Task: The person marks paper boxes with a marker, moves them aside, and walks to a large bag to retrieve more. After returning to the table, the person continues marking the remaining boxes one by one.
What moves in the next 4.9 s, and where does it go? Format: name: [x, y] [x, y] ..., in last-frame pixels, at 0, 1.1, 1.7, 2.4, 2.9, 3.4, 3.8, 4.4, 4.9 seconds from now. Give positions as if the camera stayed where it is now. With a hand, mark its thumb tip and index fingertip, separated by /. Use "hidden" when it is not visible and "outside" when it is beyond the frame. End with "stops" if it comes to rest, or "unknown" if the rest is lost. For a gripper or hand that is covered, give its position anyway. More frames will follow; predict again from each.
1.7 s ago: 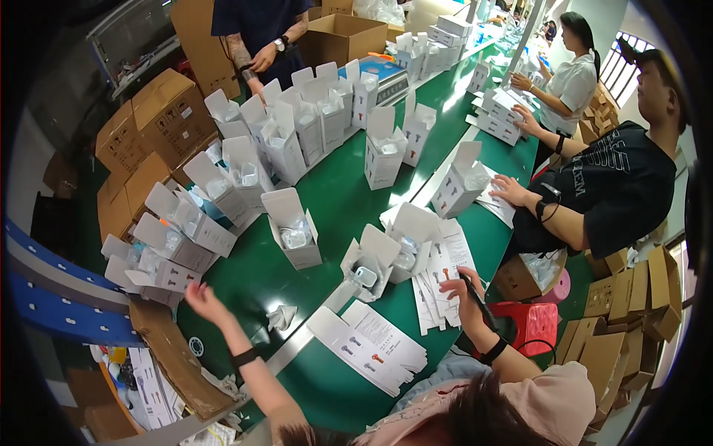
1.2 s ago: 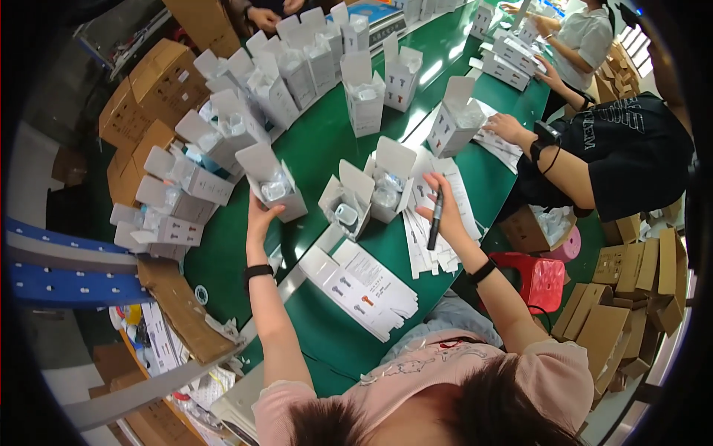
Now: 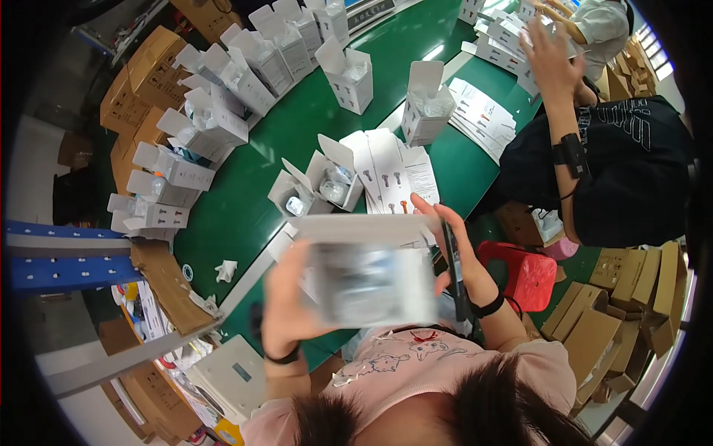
black marker: [455, 268] [462, 165] [483, 246] [331, 286] [358, 297] [369, 264] [325, 270] [320, 264] [358, 301]
open white product box: [368, 277] [450, 125] stops
open white product box: [351, 80] [351, 80] [327, 104] [235, 183] [266, 206] [276, 222] stops
flat white paper box: [325, 274] [325, 274] [325, 274] [309, 284] [294, 297] [304, 295] [310, 282] stops
left hand: [352, 302]/[318, 239] [303, 243]/[276, 235] [321, 111]/[314, 90] [233, 189]/[227, 188] [283, 220]/[265, 220] [324, 320]/[297, 324] [337, 313]/[309, 312] [339, 313]/[309, 312] [341, 324]/[318, 318]
right hand: [435, 265]/[432, 201] [454, 153]/[477, 140] [477, 224]/[496, 212] [323, 285]/[316, 267] [344, 289]/[337, 276] [347, 266]/[339, 253] [301, 280]/[305, 280] [303, 277]/[306, 278] [334, 314]/[336, 313]

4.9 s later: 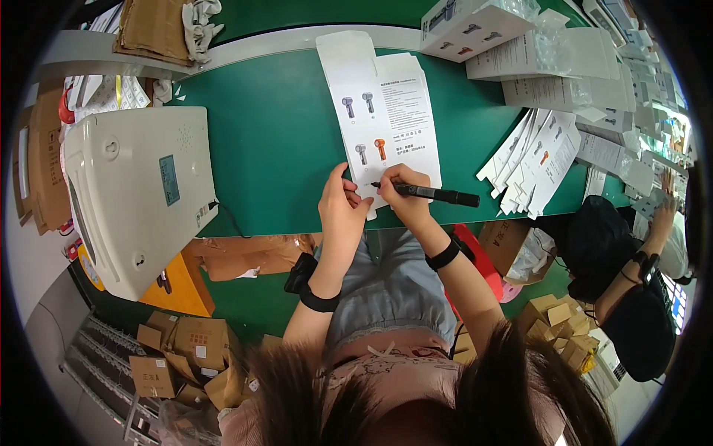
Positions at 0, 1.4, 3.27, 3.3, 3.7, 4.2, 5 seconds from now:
black marker: [428, 193] [563, 270] [426, 200] [435, 207] [441, 217] [548, 271] [460, 192]
flat white paper box: [381, 123] [551, 193] hidden hidden hidden hidden hidden
flat white paper box: hidden [385, 129] [380, 120] [381, 121] [363, 137] [550, 160] hidden
left hand: [370, 199]/[349, 168] [512, 224]/[514, 218] [367, 192]/[349, 164] [366, 192]/[348, 164] [346, 208]/[326, 181] [326, 221]/[317, 190] [371, 208]/[358, 176]
right hand: [377, 181]/[380, 182] [566, 240]/[555, 241] [388, 182]/[395, 182] [393, 179]/[400, 179] [411, 189]/[420, 181] [551, 245]/[545, 236] [418, 165]/[426, 165]

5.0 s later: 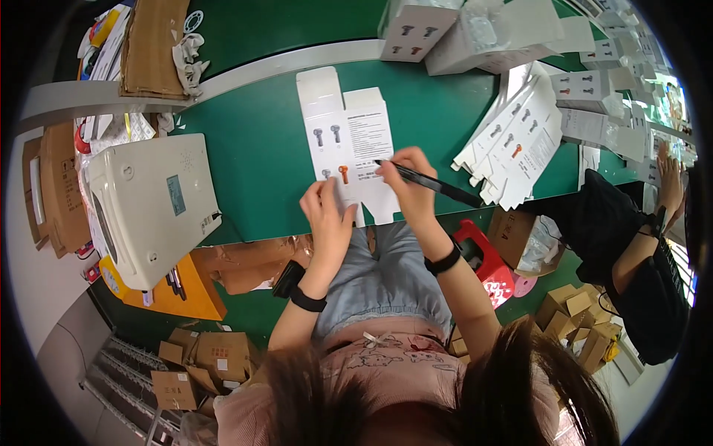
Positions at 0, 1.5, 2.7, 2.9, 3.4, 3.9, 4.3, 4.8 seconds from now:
black marker: [430, 183] [393, 209] [489, 318] [486, 325] [409, 371] [395, 377] [349, 345] [360, 338]
flat white paper box: [349, 147] [353, 147] [525, 147] stops
stack of flat white paper boxes: hidden hidden hidden hidden hidden [400, 394] [366, 351] [374, 343]
left hand: [354, 208]/[336, 180] [347, 218]/[321, 186] [496, 154]/[506, 126] [478, 216]/[498, 196] [443, 297]/[453, 299] [423, 360]/[424, 356] [409, 355]/[407, 352] [411, 346]/[409, 343]
right hand: [386, 164]/[394, 163] [354, 197]/[359, 196] [494, 299]/[494, 301] [493, 307]/[493, 309] [423, 360]/[424, 359] [398, 376]/[401, 374] [361, 338]/[358, 335] [366, 336]/[364, 332]

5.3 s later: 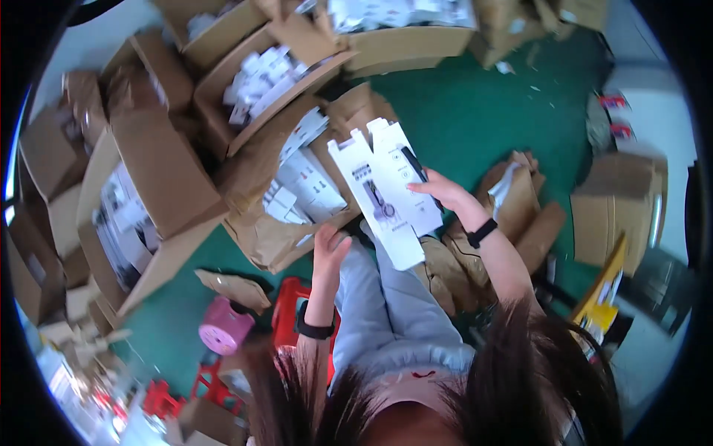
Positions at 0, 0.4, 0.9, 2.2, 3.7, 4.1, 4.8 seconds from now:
black marker: [416, 166] [527, 375] [449, 434] [454, 422] [477, 428] [480, 422] [477, 437]
stack of flat white paper boxes: [387, 192] [557, 356] [472, 444] [499, 411] stops
flat white paper box: hidden hidden hidden hidden [484, 408] [485, 408] [523, 388]
left hand: [345, 242]/[335, 228] [498, 344]/[516, 312] [472, 438]/[472, 444] [497, 401]/[503, 393] [490, 403]/[496, 401] [491, 403]/[497, 401] [531, 386]/[537, 387]
right hand: [403, 188]/[400, 174] [525, 376]/[545, 355] [453, 435]/[450, 425] [452, 424]/[452, 424] [487, 418]/[486, 418] [490, 411]/[489, 413] [484, 430]/[483, 429]

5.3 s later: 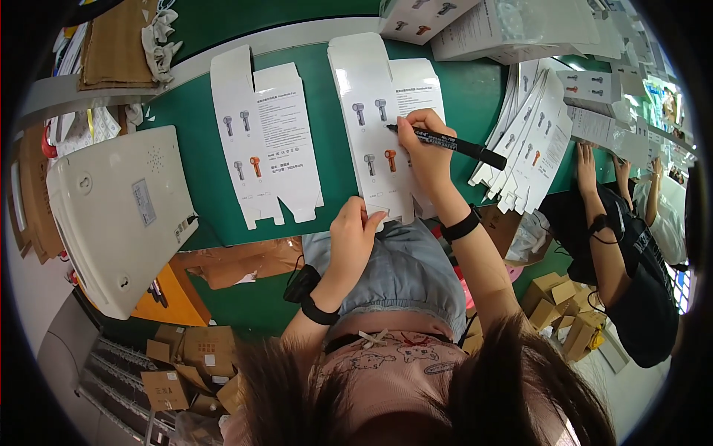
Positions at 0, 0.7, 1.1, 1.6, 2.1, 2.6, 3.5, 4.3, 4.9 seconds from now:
black marker: [448, 143] [438, 206] [448, 201] [465, 145] [447, 141] [437, 208] [449, 137] [438, 207] [490, 163]
flat white paper box: [390, 132] [393, 132] [391, 132] [253, 143] [253, 143] [253, 143] hidden hidden hidden
flat white paper box: hidden hidden hidden [390, 133] [390, 131] [393, 132] [266, 134] [266, 134] hidden
flat white paper box: hidden hidden hidden hidden hidden hidden [389, 132] [393, 130] [260, 136]
left hand: [383, 213]/[365, 215] [381, 210]/[362, 214] [374, 211]/[359, 214] [302, 212]/[284, 206] [385, 215]/[366, 210] [379, 212]/[363, 211] [372, 214]/[352, 204] [379, 208]/[361, 206] [261, 222]/[246, 217]
right hand: [399, 121]/[403, 124] [397, 184]/[402, 188] [406, 186]/[411, 190] [419, 122]/[420, 126] [402, 120]/[405, 124] [394, 188]/[399, 191] [402, 118]/[403, 122] [394, 186]/[399, 188] [463, 130]/[454, 129]

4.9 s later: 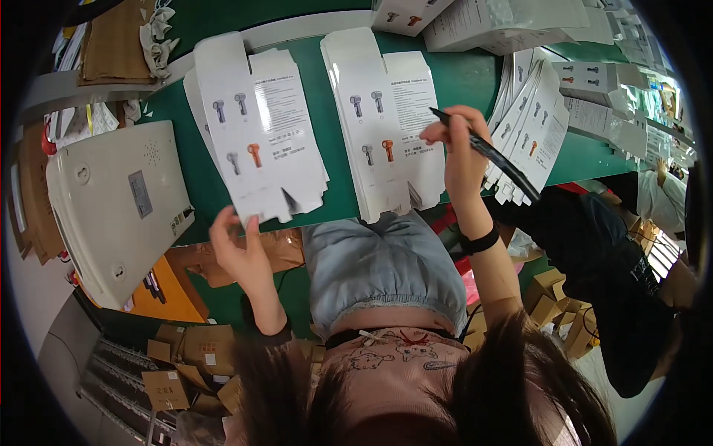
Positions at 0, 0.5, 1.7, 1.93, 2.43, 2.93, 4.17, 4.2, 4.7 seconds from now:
black marker: [486, 152] [444, 130] [447, 189] [448, 192] [447, 132] [436, 127] [501, 176] [499, 173] [439, 138]
flat white paper box: [385, 125] [383, 124] [389, 123] [382, 126] [243, 132] [243, 132] [243, 132] [243, 132] hidden
flat white paper box: hidden hidden hidden hidden [383, 126] [383, 126] [316, 137] [295, 137] [268, 133]
left hand: [257, 213]/[241, 209] [382, 202]/[360, 194] [374, 199]/[357, 190] [353, 205]/[342, 195] [330, 208]/[304, 188] [379, 207]/[359, 186] [295, 223]/[285, 208] [286, 223]/[273, 209] [379, 207]/[359, 193]
right hand: [457, 119]/[449, 119] [397, 112]/[400, 117] [399, 175]/[401, 179] [414, 174]/[411, 182] [402, 116]/[402, 120] [394, 117]/[397, 121] [466, 144]/[461, 150] [461, 140]/[457, 146] [394, 119]/[396, 123]

